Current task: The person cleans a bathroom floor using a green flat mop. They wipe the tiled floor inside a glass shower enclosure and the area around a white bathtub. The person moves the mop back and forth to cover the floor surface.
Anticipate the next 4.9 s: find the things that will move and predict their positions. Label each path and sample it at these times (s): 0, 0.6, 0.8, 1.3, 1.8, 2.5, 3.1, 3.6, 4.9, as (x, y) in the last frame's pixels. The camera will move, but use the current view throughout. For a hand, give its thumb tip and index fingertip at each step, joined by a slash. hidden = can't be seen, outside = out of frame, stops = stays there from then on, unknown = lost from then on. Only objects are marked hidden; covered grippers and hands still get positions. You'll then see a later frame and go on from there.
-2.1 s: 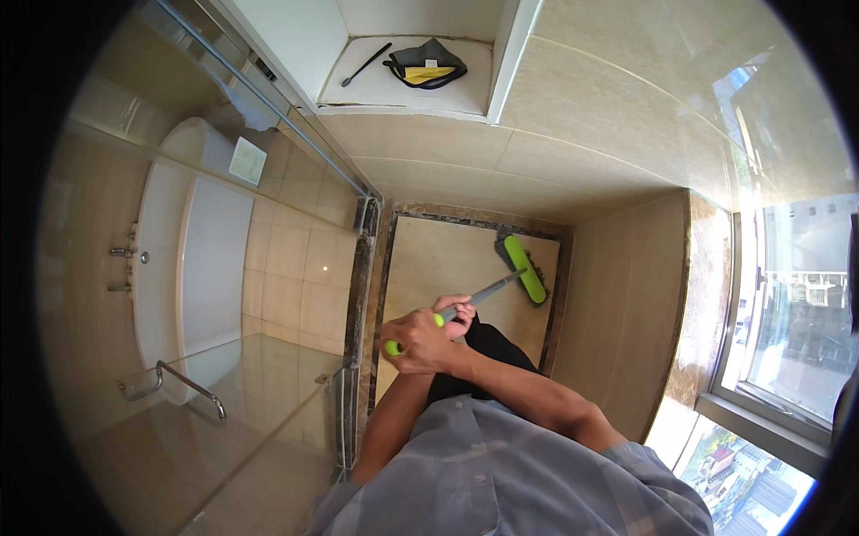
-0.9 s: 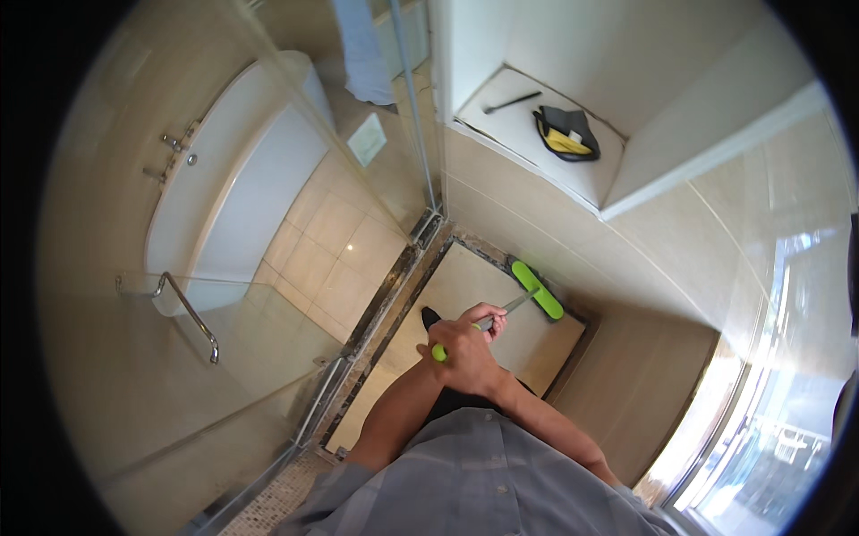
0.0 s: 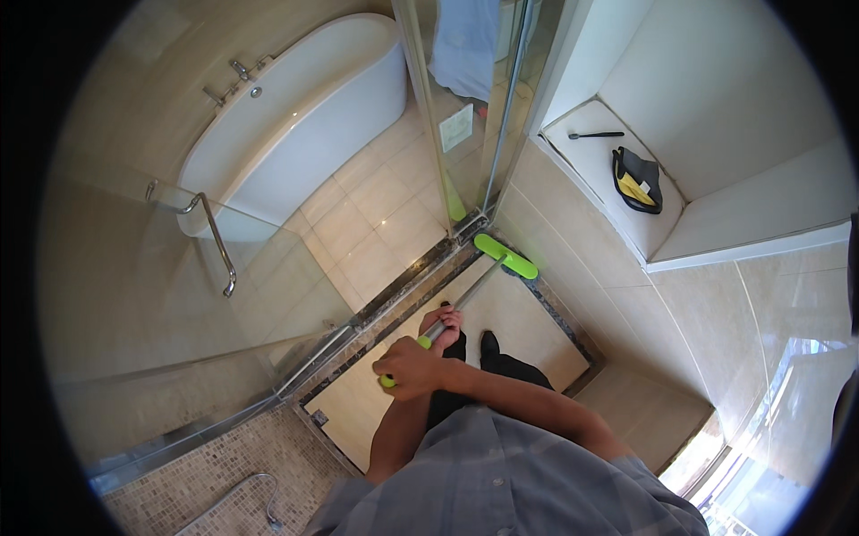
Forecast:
green flat mop: (503, 259) (462, 295) (479, 277) (453, 292) (369, 376) (470, 301) (379, 361) (310, 419) (283, 399)
left hand: (447, 306)/(447, 311) (507, 322)/(507, 326) (531, 304)/(530, 309) (535, 309)/(531, 313) (470, 336)/(473, 333) (532, 307)/(529, 313) (431, 363)/(433, 362) (362, 413)/(364, 418) (324, 403)/(326, 409)
right hand: (380, 383)/(394, 376) (548, 403)/(562, 410) (585, 368)/(587, 382) (616, 341)/(609, 359) (559, 326)/(559, 343) (551, 414)/(568, 402) (410, 456)/(422, 451) (346, 502)/(354, 497) (273, 490)/(274, 480)

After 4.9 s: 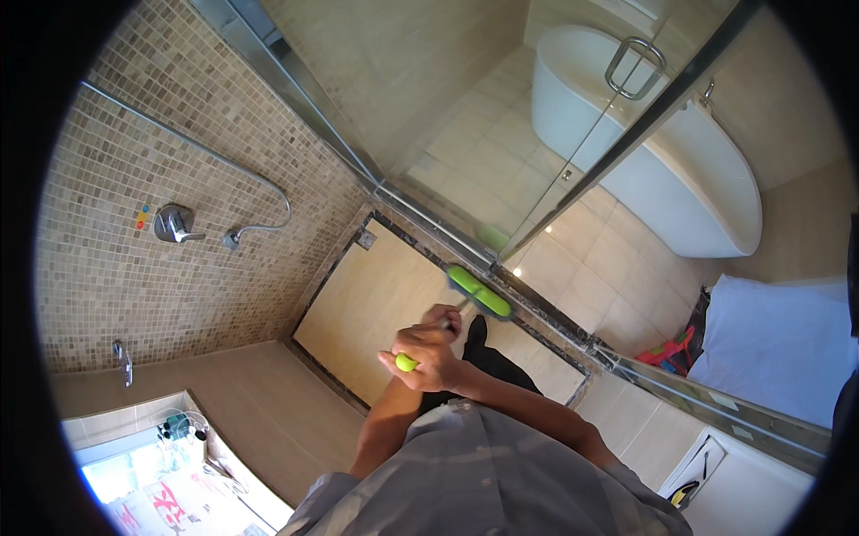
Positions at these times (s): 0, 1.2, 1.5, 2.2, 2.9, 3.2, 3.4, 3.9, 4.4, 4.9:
green flat mop: (476, 292) (434, 259) (346, 203) (299, 191) (298, 188) (274, 204) (262, 207) (257, 224) (232, 314) (245, 306)
left hand: (452, 307)/(445, 313) (430, 275)/(423, 277) (361, 238)/(355, 244) (328, 226)/(320, 232) (299, 225)/(295, 232) (291, 251)/(287, 259) (292, 249)/(289, 259) (293, 271)/(292, 280) (277, 320)/(279, 320) (308, 269)/(312, 273)
right hand: (382, 356)/(407, 359) (310, 257)/(325, 261) (252, 239)/(262, 240) (211, 234)/(219, 233) (205, 247)/(213, 242) (205, 295)/(210, 289) (209, 305)/(208, 297) (224, 332)/(227, 322) (242, 318)/(241, 312) (270, 261)/(269, 258)

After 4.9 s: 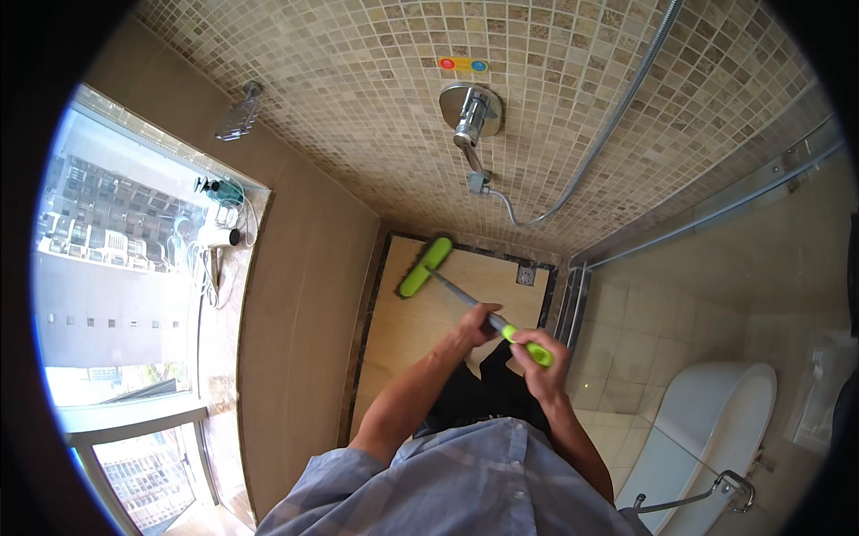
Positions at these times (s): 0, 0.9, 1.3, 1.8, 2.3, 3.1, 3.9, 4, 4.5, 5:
green flat mop: (427, 268) (427, 295) (363, 274) (487, 278) (397, 278) (541, 268) (538, 271) (536, 258) (523, 265) (515, 305)
left hand: (498, 303)/(496, 311) (498, 317)/(494, 321) (439, 291)/(440, 296) (548, 313)/(542, 315) (485, 314)/(482, 317) (589, 329)/(585, 332) (579, 338)/(574, 338) (575, 339)/(573, 340) (536, 365)/(532, 366) (485, 383)/(483, 384)
right hand: (516, 345)/(518, 342) (555, 367)/(565, 362) (455, 326)/(458, 323) (547, 367)/(556, 363) (533, 365)/(536, 365) (622, 401)/(626, 403) (625, 382)/(628, 382) (613, 393)/(616, 393) (515, 444)/(514, 449) (463, 457)/(464, 456)

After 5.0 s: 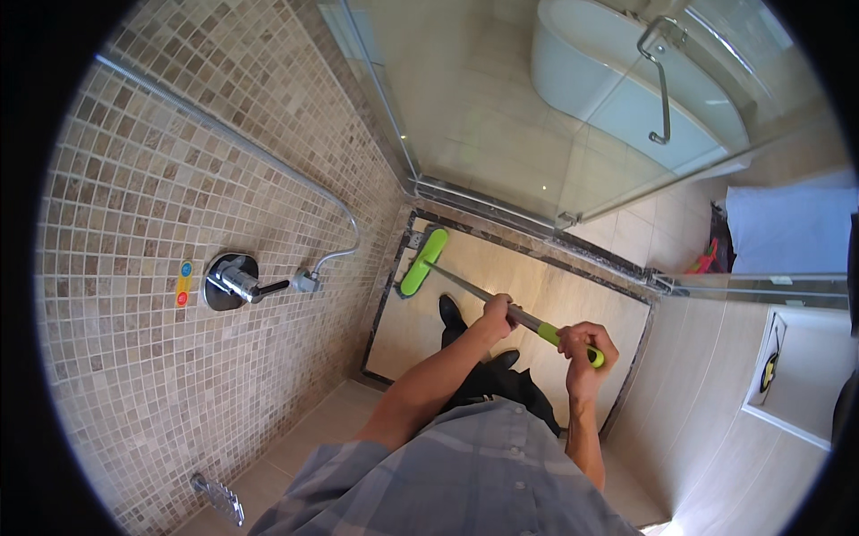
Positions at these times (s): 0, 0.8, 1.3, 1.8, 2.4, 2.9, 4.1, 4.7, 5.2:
green flat mop: (425, 263) (522, 293) (577, 322) (686, 389) (658, 379) (567, 348) (667, 438) (685, 401) (644, 462)
left hand: (512, 298)/(512, 300) (558, 342)/(555, 341) (583, 366)/(579, 366) (623, 421)/(619, 426) (579, 405)/(585, 397) (522, 367)/(516, 369) (611, 440)/(607, 437) (614, 421)/(611, 419) (573, 442)/(569, 438)
right hand: (574, 334)/(572, 333) (641, 412)/(641, 412) (649, 428)/(650, 426) (629, 434)/(634, 433) (578, 421)/(582, 420) (536, 458)/(537, 457) (618, 493)/(622, 494) (632, 455)/(637, 453) (597, 455)/(601, 457)

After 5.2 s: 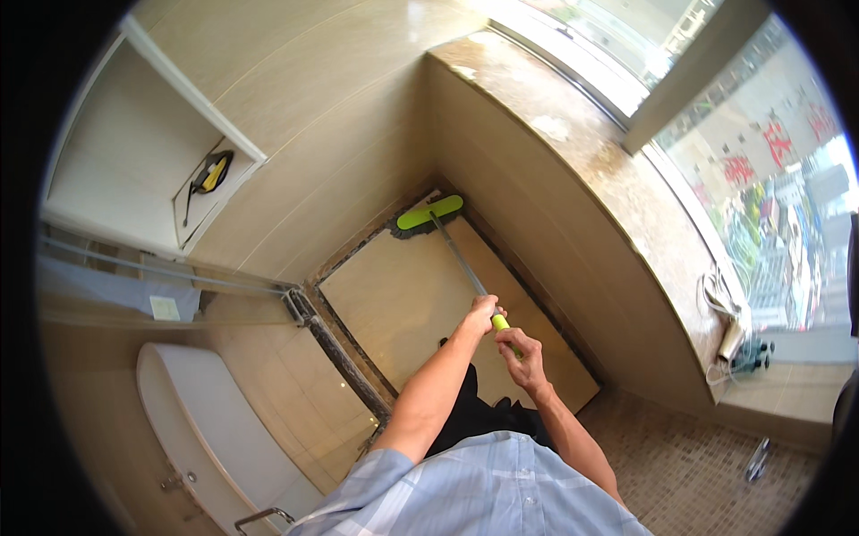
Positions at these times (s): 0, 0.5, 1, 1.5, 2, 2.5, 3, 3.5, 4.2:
green flat mop: (432, 214) (513, 306) (606, 424) (600, 455) (461, 404) (277, 419) (301, 425) (275, 412) (244, 400)
left hand: (496, 296)/(496, 299) (551, 379)/(546, 386) (613, 470)/(601, 479) (582, 471)/(579, 473) (505, 410)/(504, 412) (381, 392)/(382, 395) (386, 374)/(402, 368) (347, 356)/(358, 350) (311, 350)/(318, 350)
right hand: (503, 345)/(501, 340) (567, 444)/(567, 440) (617, 525)/(617, 522) (590, 532)/(590, 532) (518, 513)/(520, 512) (419, 468)/(413, 465) (391, 402)/(384, 393) (327, 364)/(320, 358) (307, 368)/(302, 358)

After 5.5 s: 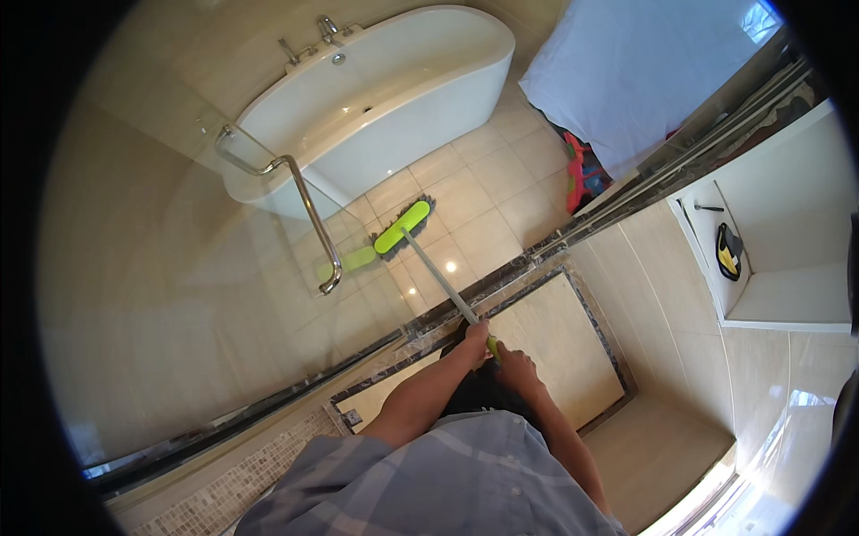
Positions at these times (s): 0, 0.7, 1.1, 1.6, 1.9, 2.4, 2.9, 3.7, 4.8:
green flat mop: (403, 228) (443, 254) (419, 183) (484, 200) (533, 191) (536, 118) (531, 68) (468, 84) (526, 93)
left hand: (489, 320)/(489, 328) (517, 341)/(514, 342) (484, 289)/(486, 293) (545, 335)/(539, 350) (548, 324)/(541, 333) (556, 226)/(552, 231) (517, 144)/(527, 151) (489, 165)/(483, 175) (523, 183)/(518, 185)
right hand: (501, 368)/(500, 340) (546, 413)/(550, 388) (480, 318)/(484, 297) (540, 373)/(552, 353) (530, 356)/(547, 337) (546, 237)/(559, 221) (518, 141)/(528, 140) (481, 153)/(487, 139) (504, 168)/(516, 167)

